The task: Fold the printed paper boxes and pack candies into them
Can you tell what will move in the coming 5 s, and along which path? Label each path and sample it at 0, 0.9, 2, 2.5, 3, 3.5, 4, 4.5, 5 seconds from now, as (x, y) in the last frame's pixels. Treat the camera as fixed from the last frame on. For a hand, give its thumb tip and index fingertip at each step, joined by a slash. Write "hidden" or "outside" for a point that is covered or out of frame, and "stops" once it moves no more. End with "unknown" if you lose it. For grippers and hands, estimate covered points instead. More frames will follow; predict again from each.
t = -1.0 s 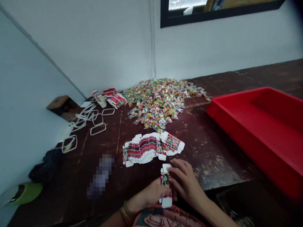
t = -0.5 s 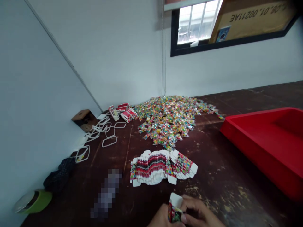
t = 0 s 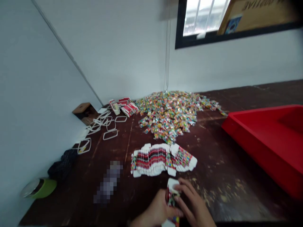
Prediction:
printed paper candy box: (173, 201) (176, 222) (156, 205) (177, 194) (176, 197) (176, 195) (181, 196) hidden hidden
small clear candy packet: hidden hidden (187, 128) (201, 141) (183, 179) hidden hidden hidden hidden
left hand: (184, 218)/(181, 204) (174, 207)/(177, 191) (156, 214)/(157, 205) (178, 193)/(181, 191) (173, 182)/(183, 193) (174, 188)/(181, 190) (181, 192)/(185, 188) (183, 196)/(188, 191) (179, 195)/(182, 189)
right hand: (178, 198)/(175, 192) (179, 205)/(177, 213) (189, 133)/(186, 128) (203, 147)/(200, 141) (178, 184)/(177, 176) (182, 189)/(178, 182) (184, 188)/(179, 185) (229, 213)/(223, 211) (192, 156)/(191, 156)

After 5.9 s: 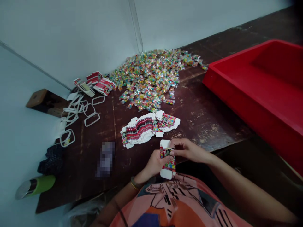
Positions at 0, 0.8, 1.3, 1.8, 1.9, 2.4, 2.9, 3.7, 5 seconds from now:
printed paper candy box: (167, 160) (167, 169) (166, 168) (149, 167) (148, 157) (166, 156) (161, 156) (164, 159) hidden
small clear candy packet: hidden hidden hidden (182, 116) (188, 129) (169, 148) hidden hidden hidden
left hand: (173, 158)/(170, 160) (167, 160)/(171, 150) (166, 165)/(167, 148) (151, 170)/(151, 166) (151, 158)/(153, 155) (170, 160)/(170, 151) (165, 160)/(164, 149) (162, 150)/(169, 153) (163, 150)/(168, 146)
right hand: (171, 155)/(173, 154) (168, 157)/(166, 163) (172, 157)/(164, 157) (185, 123)/(183, 115) (188, 141)/(188, 129) (171, 145)/(172, 147) (169, 147)/(165, 145) (170, 150)/(169, 143) (202, 146)/(201, 146)

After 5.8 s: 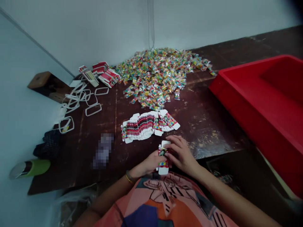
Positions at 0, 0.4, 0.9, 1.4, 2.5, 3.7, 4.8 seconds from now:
printed paper candy box: (163, 158) (164, 160) (167, 169) (164, 167) (155, 144) (164, 150) hidden
small clear candy packet: (177, 95) (177, 95) (177, 95) (177, 95) (178, 143) hidden hidden
left hand: (170, 160)/(171, 158) (171, 163)/(167, 165) (166, 163)/(166, 163) (163, 165)/(166, 150) (156, 147)/(155, 144) (163, 149)/(166, 149) (162, 143)/(167, 143)
right hand: (168, 154)/(164, 151) (169, 159)/(170, 161) (171, 162)/(169, 160) (165, 159)/(160, 158) (183, 161)/(179, 149) (167, 148)/(164, 146) (179, 130)/(178, 126)

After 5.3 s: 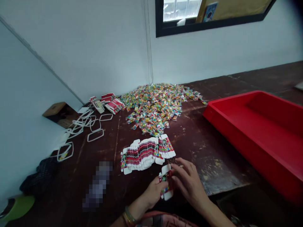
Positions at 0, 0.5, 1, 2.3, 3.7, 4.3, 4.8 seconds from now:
printed paper candy box: (166, 182) (169, 200) (171, 209) (169, 207) (148, 192) (166, 189) (163, 191)
left hand: (171, 182)/(172, 179) (179, 210)/(177, 203) (171, 203)/(171, 199) (168, 211)/(173, 187) (149, 190)/(153, 184) (172, 192)/(172, 180) (165, 184)/(171, 182)
right hand: (174, 180)/(169, 169) (174, 201)/(177, 202) (178, 198)/(177, 196) (171, 198)/(166, 196) (183, 142)/(182, 138) (171, 179)/(168, 180) (168, 187)/(162, 186)

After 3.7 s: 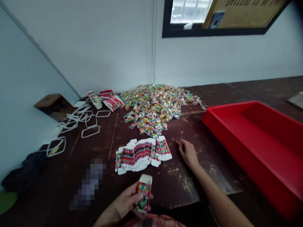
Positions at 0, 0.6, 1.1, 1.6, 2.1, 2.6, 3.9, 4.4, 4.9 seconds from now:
printed paper candy box: (143, 195) (161, 193) (158, 195) (160, 197) hidden hidden hidden hidden hidden
printed paper candy box: hidden hidden hidden hidden hidden hidden (163, 188) (163, 207) (163, 202)
left hand: (144, 194)/(148, 188) (168, 197)/(167, 184) (160, 188)/(167, 186) (163, 193)/(168, 185) (160, 183)/(164, 179) (160, 178)/(166, 177) (172, 196)/(170, 199) (172, 213)/(170, 210) (173, 218)/(168, 216)
right hand: (181, 146)/(180, 142) (168, 184)/(164, 184) (164, 191)/(158, 190) (165, 193)/(159, 184) (175, 167)/(172, 153) (176, 176)/(175, 176) (164, 190)/(166, 185) (169, 200)/(168, 205) (171, 177)/(169, 182)

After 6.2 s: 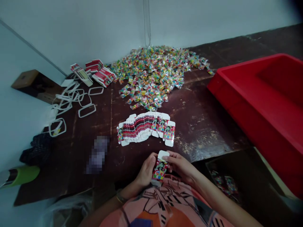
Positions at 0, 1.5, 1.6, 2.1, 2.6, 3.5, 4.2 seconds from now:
printed paper candy box: (160, 168) (137, 159) (141, 156) (160, 152) (155, 154) (157, 152) (160, 159)
small clear candy packet: hidden (172, 104) (182, 114) (168, 163) hidden hidden hidden
left hand: (158, 159)/(162, 163) (140, 164)/(141, 151) (145, 158)/(146, 151) (166, 158)/(165, 148) (162, 159)/(162, 151) (158, 152)/(162, 148) (161, 157)/(164, 152)
right hand: (164, 159)/(165, 160) (175, 106)/(172, 101) (182, 115)/(180, 111) (170, 163)/(169, 159) (162, 149)/(158, 148) (160, 152)/(153, 150) (166, 155)/(162, 146)

